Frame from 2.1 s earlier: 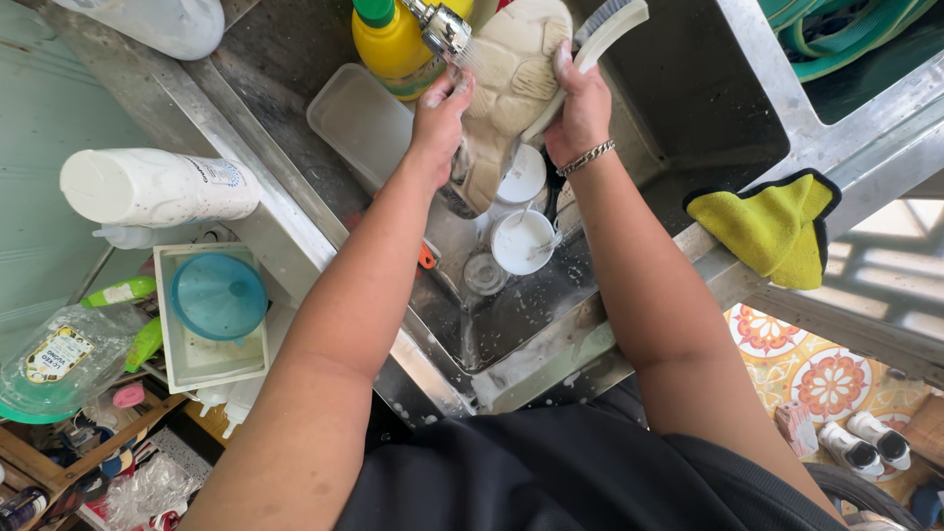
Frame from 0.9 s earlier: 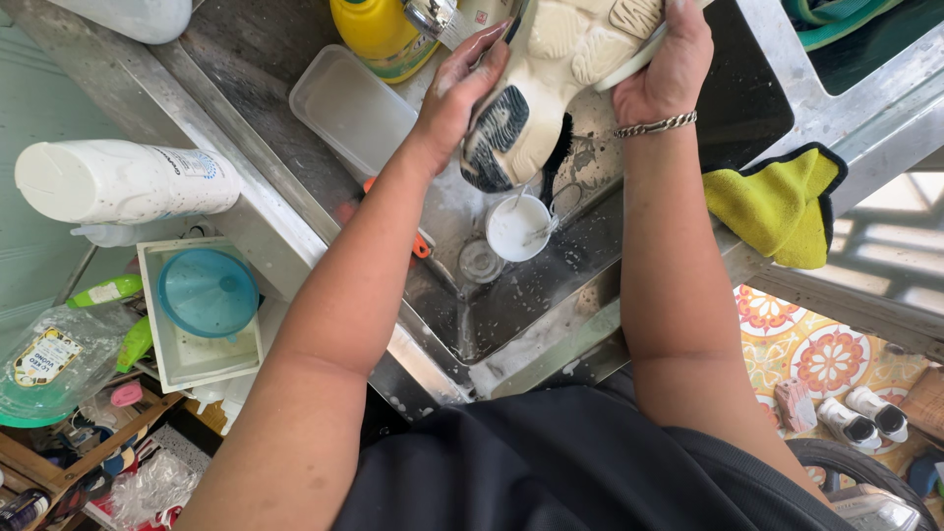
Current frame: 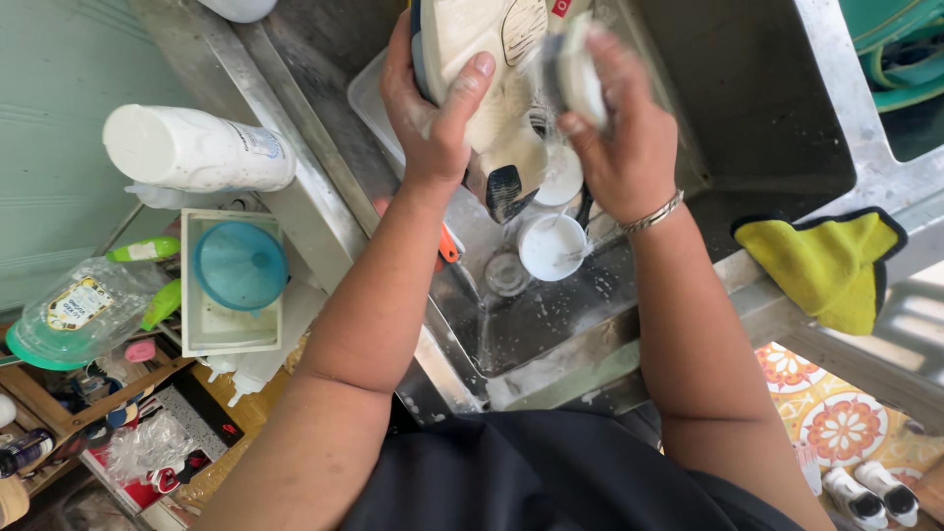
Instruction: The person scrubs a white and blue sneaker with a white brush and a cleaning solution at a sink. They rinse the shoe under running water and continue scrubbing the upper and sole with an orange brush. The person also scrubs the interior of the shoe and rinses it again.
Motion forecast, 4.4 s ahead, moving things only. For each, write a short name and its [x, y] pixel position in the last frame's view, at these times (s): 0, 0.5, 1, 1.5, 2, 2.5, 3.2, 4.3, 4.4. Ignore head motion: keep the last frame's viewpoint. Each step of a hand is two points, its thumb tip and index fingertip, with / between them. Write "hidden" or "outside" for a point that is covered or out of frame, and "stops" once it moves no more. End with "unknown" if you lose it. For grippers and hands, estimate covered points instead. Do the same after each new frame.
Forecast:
white and blue sneaker: [479, 81] [458, 64] [454, 74] [452, 76] [451, 73] [500, 77] [496, 87] [492, 100] [489, 96]
white brush with gray bristles: [578, 77] [523, 80] [529, 77] [521, 82] [492, 119] [569, 50] [556, 44] [557, 55] [539, 79]
left hand: [479, 65]/[446, 1] [448, 59]/[432, 16] [443, 63]/[435, 29] [436, 62]/[435, 32] [430, 67]/[434, 37] [489, 106]/outside [483, 111]/outside [474, 119]/[496, 15] [471, 117]/[496, 16]
right hand: [554, 109]/[596, 36] [526, 122]/[501, 62] [525, 109]/[515, 56] [525, 116]/[517, 79] [519, 152]/[491, 120] [561, 87]/[575, 17] [563, 93]/[552, 38] [560, 97]/[548, 44] [546, 123]/[533, 83]

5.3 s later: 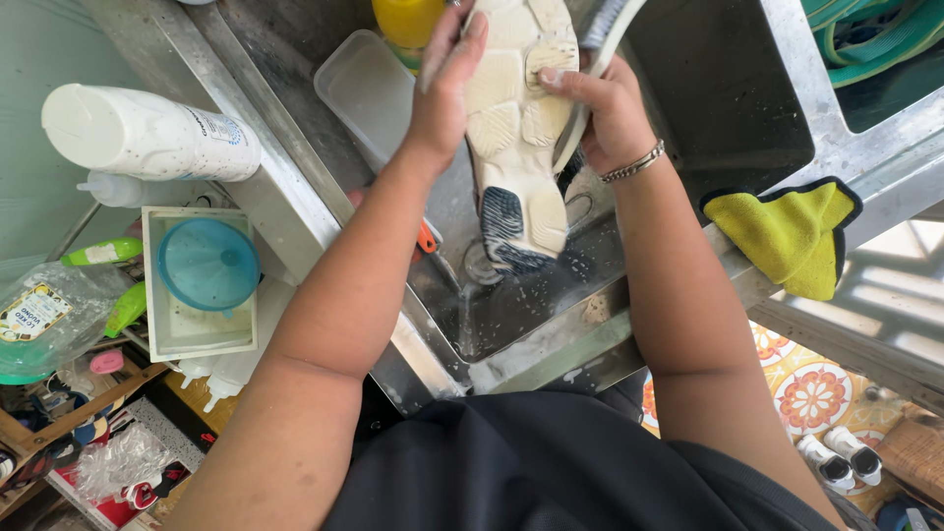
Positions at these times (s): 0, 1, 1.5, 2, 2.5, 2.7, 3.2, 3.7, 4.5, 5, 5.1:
white and blue sneaker: [516, 121] [510, 115] [549, 59] [593, 43] [635, 32] [642, 31] [642, 37] [641, 28] outside outside outside
white brush with gray bristles: [596, 66] [579, 68] [630, 57] [696, 56] [760, 40] [753, 44] [743, 47] [736, 45] [626, 326] [522, 507] [519, 529]
left hand: [475, 26]/[495, 10] [469, 41]/[491, 32] [493, 45]/[506, 60] [498, 47]/[530, 59] [522, 13]/[582, 26] [535, 28]/[574, 27] [542, 30]/[577, 28] [578, 123]/outside outside/[413, 498] outside outside
right hand: [549, 76]/[533, 58] [540, 60]/[542, 49] [609, 12]/[619, 10] outside/[719, 16] outside/[754, 17] outside/[742, 6] outside outside [602, 334]/[590, 334] [513, 509]/[529, 493] [516, 529]/[531, 521]

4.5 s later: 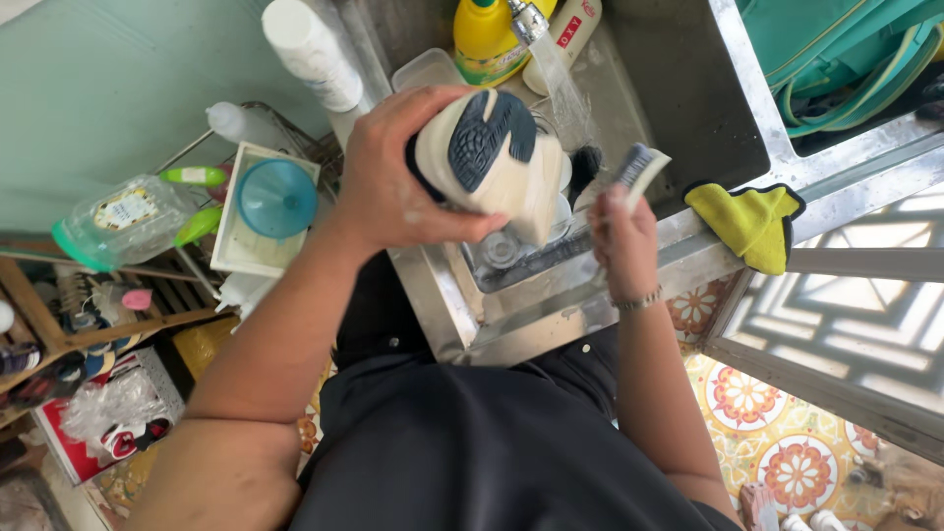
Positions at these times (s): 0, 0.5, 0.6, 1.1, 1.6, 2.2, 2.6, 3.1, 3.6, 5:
white and blue sneaker: [494, 162] [470, 260] [475, 255] [493, 266] [480, 269] [476, 249] [494, 266] [496, 271] [504, 265] [442, 203]
white brush with gray bristles: [634, 184] [543, 220] [543, 212] [553, 219] [564, 185] [614, 252] [555, 299] [528, 339] [514, 347] [549, 112]
left hand: [500, 215]/[481, 104] [446, 302]/[485, 209] [453, 299]/[489, 200] [507, 276]/[517, 199] [479, 279]/[496, 210] [488, 322]/[499, 261] [465, 348]/[488, 269] [499, 361]/[506, 294] [486, 370]/[479, 271] [379, 288]/[408, 255]
right hand: [613, 188]/[602, 200] [533, 239]/[554, 183] [537, 231]/[558, 177] [541, 241]/[553, 188] [562, 208]/[563, 165] [605, 269]/[632, 221] [558, 322]/[565, 279] [527, 360]/[526, 316] [517, 371]/[511, 331] outside

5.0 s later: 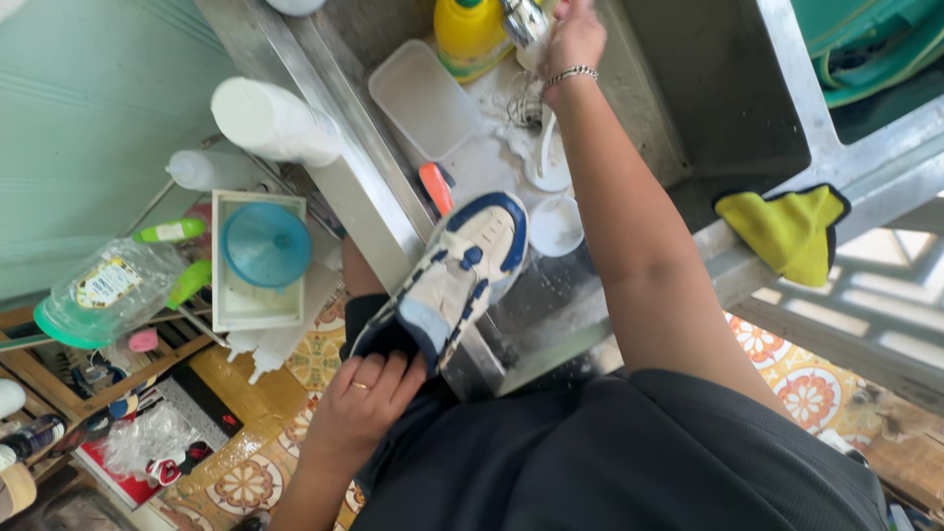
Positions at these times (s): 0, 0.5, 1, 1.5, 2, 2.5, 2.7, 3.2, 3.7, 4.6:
white and blue sneaker: [450, 288] [432, 239] [433, 219] [407, 208] [420, 300] [443, 338] [440, 351] [464, 350] [470, 366] [488, 356]
orange scrub brush: [437, 189] [437, 189] [437, 189] [420, 165] [472, 148] [541, 192] [554, 203] [597, 243] [522, 278] [518, 296]
left hand: [397, 388]/[422, 350] [391, 341]/[408, 314] [374, 304]/[383, 275] [413, 245]/[382, 239] [402, 336]/[419, 325] [404, 342]/[447, 328] [392, 342]/[448, 332] [450, 368]/[455, 363] [445, 358]/[483, 338] [465, 353]/[486, 341]

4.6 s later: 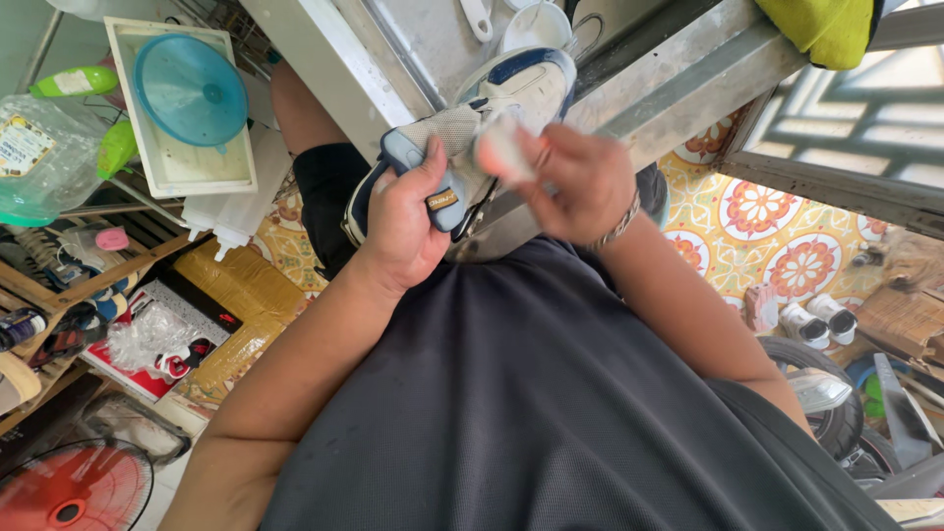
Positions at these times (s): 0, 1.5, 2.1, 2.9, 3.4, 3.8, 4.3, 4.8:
orange scrub brush: [506, 152] [501, 175] [478, 180] [488, 176] [474, 180] [492, 156] [469, 181] [510, 121]
left hand: [436, 139]/[460, 127] [427, 130]/[478, 119] [422, 127]/[482, 117] [412, 131]/[481, 122] [416, 134]/[481, 118] [417, 135]/[482, 121] stops
right hand: [526, 167]/[529, 122] [520, 186]/[507, 146] [503, 192]/[496, 157] [507, 197]/[485, 166] [506, 183]/[497, 142] [503, 179]/[499, 133] [504, 185]/[501, 158] [512, 156]/[515, 102]

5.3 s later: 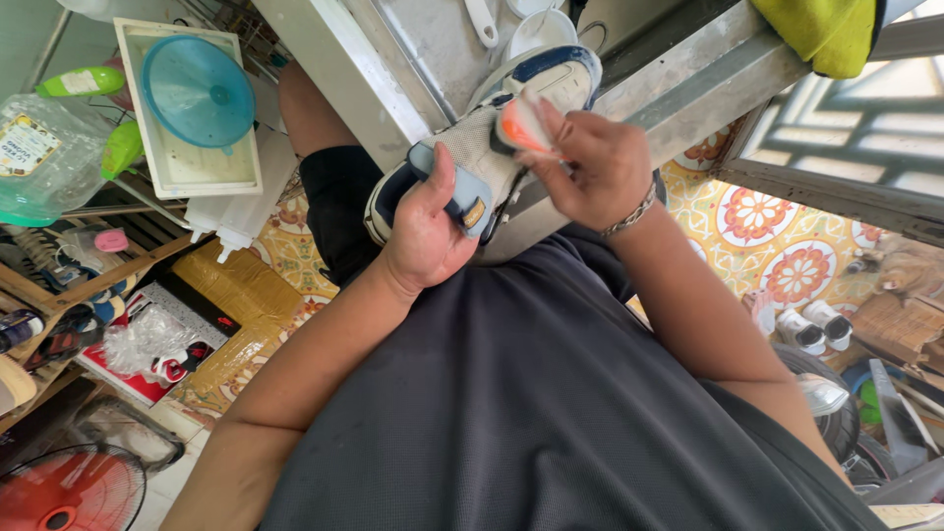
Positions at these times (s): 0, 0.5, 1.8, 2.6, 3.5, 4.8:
white and blue sneaker: [484, 145] [487, 149] [453, 116] [492, 140] [500, 139] [495, 125]
orange scrub brush: [527, 128] [539, 127] [556, 13] [554, 83] [551, 101] [482, 162]
left hand: [438, 147]/[495, 136] [440, 152]/[495, 136] [426, 136]/[447, 109] [512, 202]/[530, 136] [511, 213]/[525, 144] [497, 207]/[518, 134]
right hand: [516, 167]/[520, 123] [523, 168]/[528, 139] [573, 31]/[572, 33] [577, 56]/[586, 63] [575, 80]/[588, 53] [520, 145]/[527, 101]

